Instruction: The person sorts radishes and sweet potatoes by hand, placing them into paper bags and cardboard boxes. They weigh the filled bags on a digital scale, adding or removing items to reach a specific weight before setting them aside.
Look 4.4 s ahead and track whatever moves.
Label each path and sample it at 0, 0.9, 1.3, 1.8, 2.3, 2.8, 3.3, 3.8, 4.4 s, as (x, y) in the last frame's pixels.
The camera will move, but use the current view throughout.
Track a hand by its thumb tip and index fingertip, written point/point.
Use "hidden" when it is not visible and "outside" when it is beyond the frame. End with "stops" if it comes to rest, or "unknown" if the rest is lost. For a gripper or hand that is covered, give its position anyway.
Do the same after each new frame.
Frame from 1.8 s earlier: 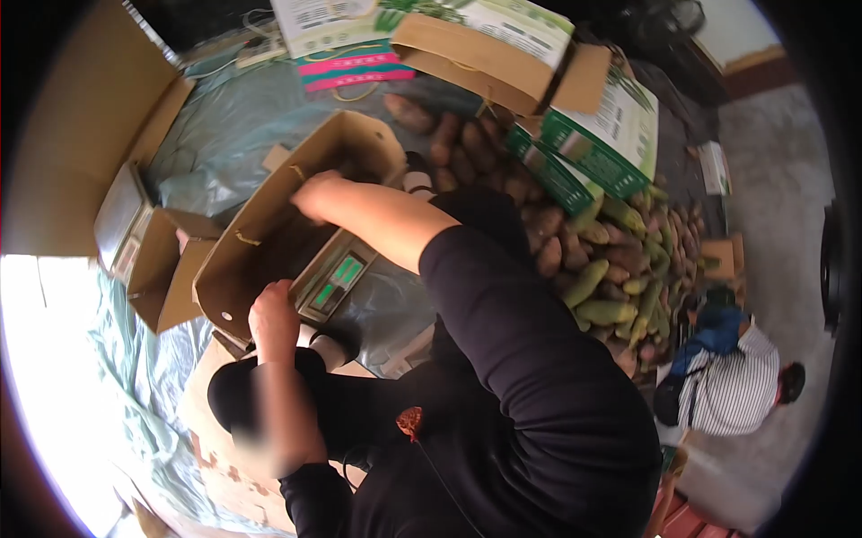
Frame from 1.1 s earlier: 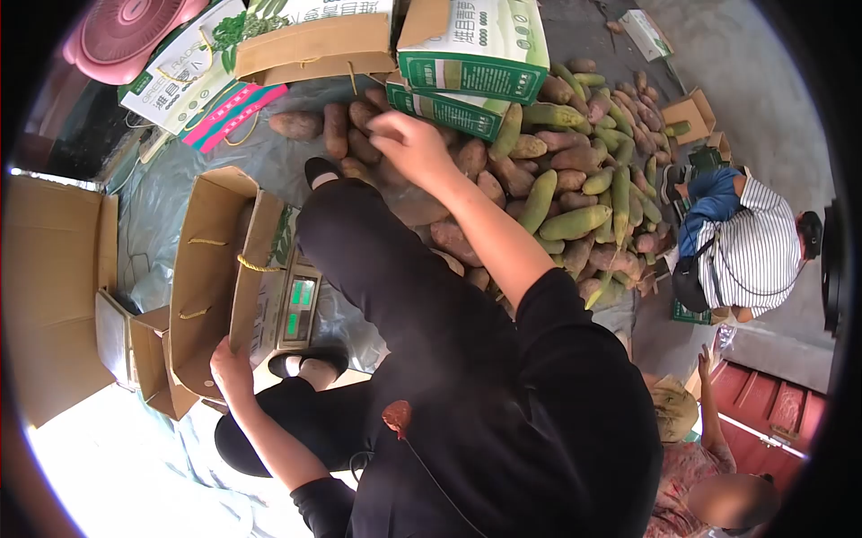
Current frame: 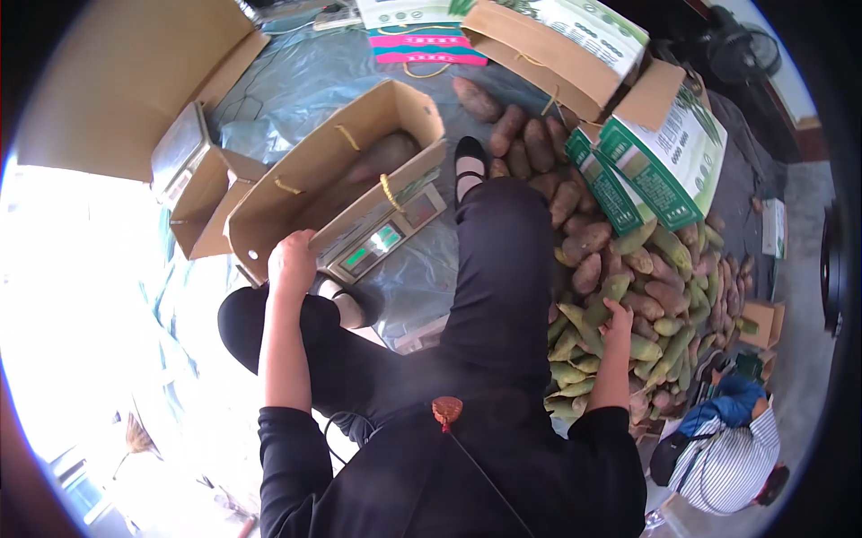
green radish: (606, 299) (307, 192) (320, 192) (332, 192) stops
green radish: (638, 347) (638, 347) (638, 347) (638, 347) (646, 351) (638, 346) (636, 241) (270, 144) hidden
right hand: (606, 301)/(623, 300) (339, 182)/(296, 174) (302, 201)/(284, 192) (530, 174)/(537, 152) (616, 339)/(620, 324) (621, 339)/(619, 328) (623, 256)/(648, 226) (317, 137)/(300, 69) (315, 217)/(312, 185)

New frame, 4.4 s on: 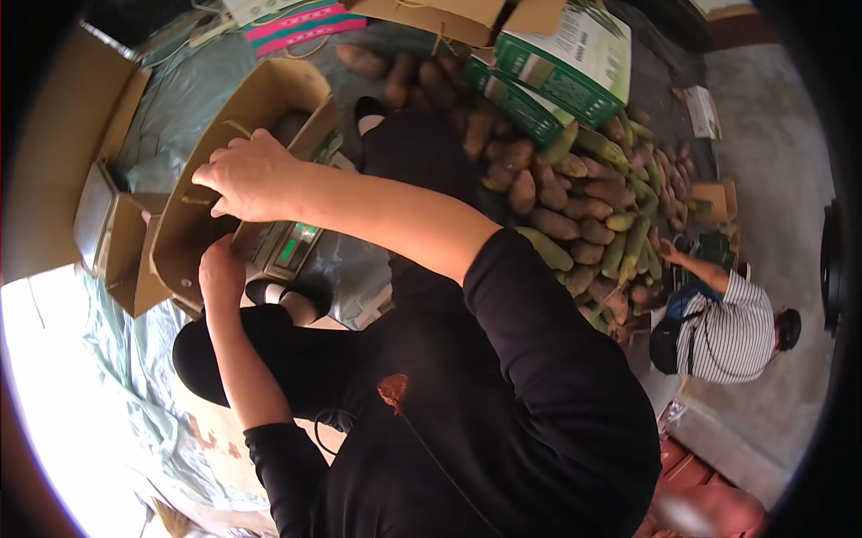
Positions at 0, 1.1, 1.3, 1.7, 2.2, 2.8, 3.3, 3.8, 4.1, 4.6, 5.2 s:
green radish: (559, 143) (559, 144) (558, 145) (562, 149) (546, 186) (434, 77) (211, 182) hidden hidden hidden hidden
left hand: (234, 251)/(235, 238) (241, 228)/(229, 222) (231, 225)/(225, 222) (222, 226)/(216, 222) (224, 235)/(218, 233) (227, 260)/(222, 253) (227, 260)/(223, 253) (230, 253)/(224, 247) (233, 245)/(227, 239) (218, 230)/(215, 230) (225, 228)/(220, 226)
right hand: (224, 214)/(212, 184) (548, 161)/(545, 166) (552, 154)/(541, 160) (560, 146)/(552, 150) (557, 214)/(549, 212) (494, 106)/(476, 92) (237, 159)/(241, 149) (422, 57)/(420, 43) (515, 176)/(511, 158) (527, 245)/(517, 223) (527, 212)/(537, 187)

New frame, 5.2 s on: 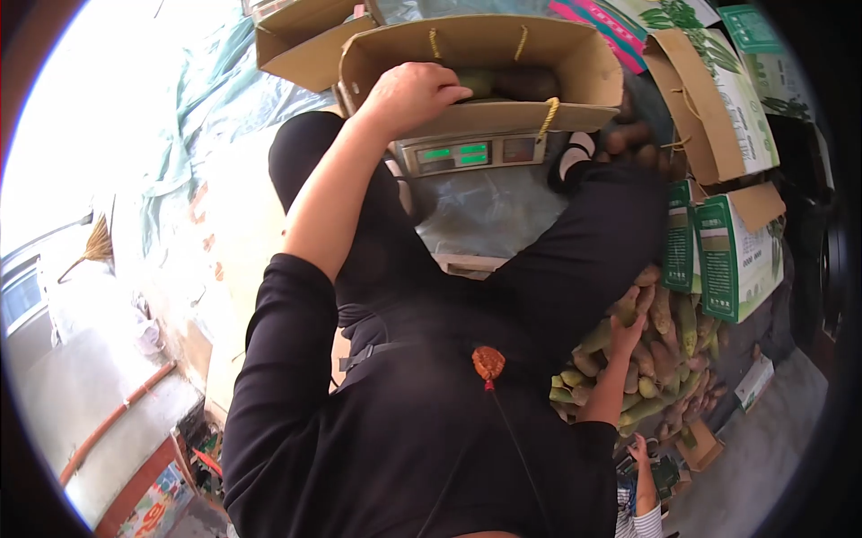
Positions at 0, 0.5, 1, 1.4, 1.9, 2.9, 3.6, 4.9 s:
green radish: (602, 332) (733, 145) (515, 41) (503, 81) stops
long green radish: hidden hidden hidden hidden hidden (623, 345) (571, 341) (648, 286)
right hand: (615, 317)/(637, 308) (746, 155)/(779, 149) (519, 62)/(520, 26) (576, 34)/(583, 8) (636, 61)/(640, 56) (692, 107)/(689, 100) (557, 351)/(555, 355) (643, 339)/(636, 329)

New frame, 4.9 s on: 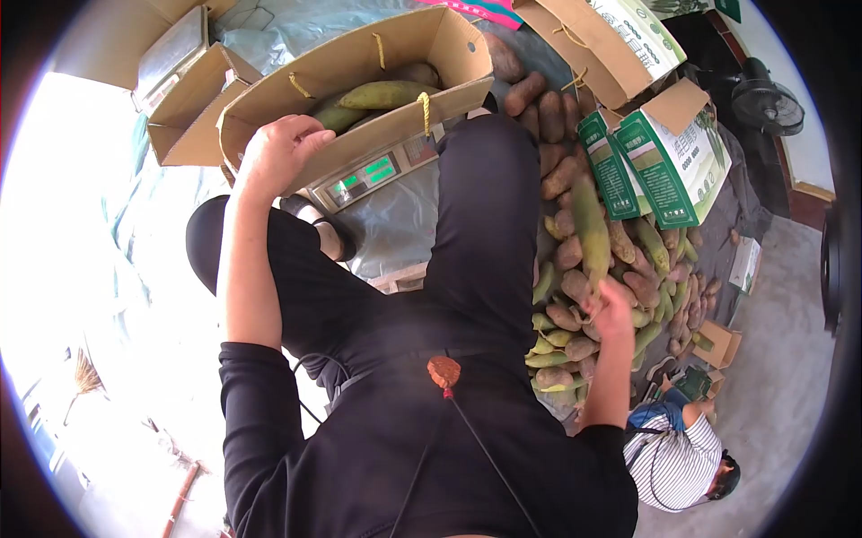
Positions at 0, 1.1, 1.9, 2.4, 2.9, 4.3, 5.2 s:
cardboard gift box with yellow rope handles: (358, 97) (358, 97) (357, 101) (357, 101) (324, 88) (273, 369) (285, 373)
long green radish: (590, 229) (404, 90) (418, 91) (418, 91) (418, 91) hidden hidden
left hand: (329, 136)/(318, 133) (316, 135)/(307, 131) (221, 134)/(200, 135) (249, 152)/(247, 142) (211, 117)/(215, 132) (205, 406)/(210, 411) (149, 212)/(137, 192)
right hand: (604, 282)/(593, 274) (414, 31)/(415, 28) (474, 31)/(476, 30) (467, 41)/(466, 36) (430, 15)/(432, 16) (223, 293)/(220, 289) (566, 57)/(557, 41)

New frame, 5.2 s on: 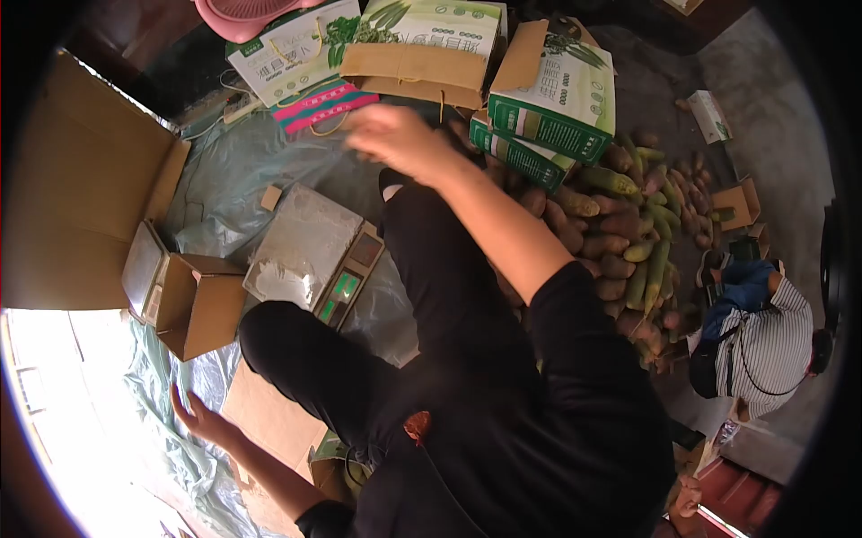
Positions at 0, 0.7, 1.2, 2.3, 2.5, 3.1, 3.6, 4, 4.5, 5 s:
cardboard gift box with yellow rope handles: (555, 94) (554, 85) (591, 77) (594, 67) (596, 64) (520, 56) (220, 193) (245, 229) (268, 232) (276, 238)
white and green printed gift box: hidden hidden hidden (377, 111) (377, 111) (377, 111) (377, 111) (377, 111) (371, 96) (389, 94)
left hand: (186, 394)/(172, 384) (295, 266)/(290, 248) (297, 266)/(293, 248) (298, 264)/(293, 247) (296, 263)/(292, 246) (295, 265)/(285, 242) (210, 306)/(150, 340) (268, 324)/(249, 295) (271, 306)/(274, 294) (273, 307)/(279, 295)
right hand: (352, 142)/(345, 132) (489, 123)/(486, 112) (575, 113)/(586, 113) (608, 81)/(609, 82) (630, 79)/(631, 71) (693, 21)/(670, 9) (299, 55)/(283, 65) (282, 148)/(273, 153) (352, 132)/(355, 125) (432, 96)/(428, 73)

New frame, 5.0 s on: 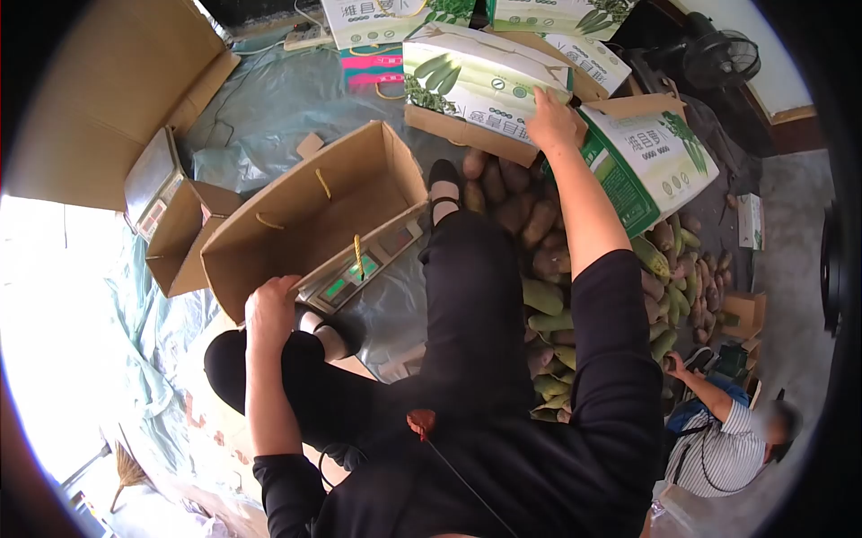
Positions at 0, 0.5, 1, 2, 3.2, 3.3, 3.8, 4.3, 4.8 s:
cardboard gift box with yellow rope handles: (318, 222) (318, 223) (323, 222) (311, 227) (306, 240) (324, 225) (325, 224) (315, 226) (310, 225)
white and green printed gift box: (488, 91) (486, 111) stops
green radish: (543, 296) (543, 296) (534, 298) (534, 211) hidden hidden (356, 191) stops
green radish: (550, 321) (550, 321) (550, 321) (550, 321) hidden hidden (573, 326) (564, 321) (538, 240)
right hand: (534, 116)/(538, 89) (521, 200)/(525, 181) (546, 314)/(556, 292) (549, 255)/(560, 222) (346, 229)/(330, 183) (469, 196)/(460, 154) (546, 320)/(542, 304) (551, 320)/(548, 304) (584, 216)/(607, 182)

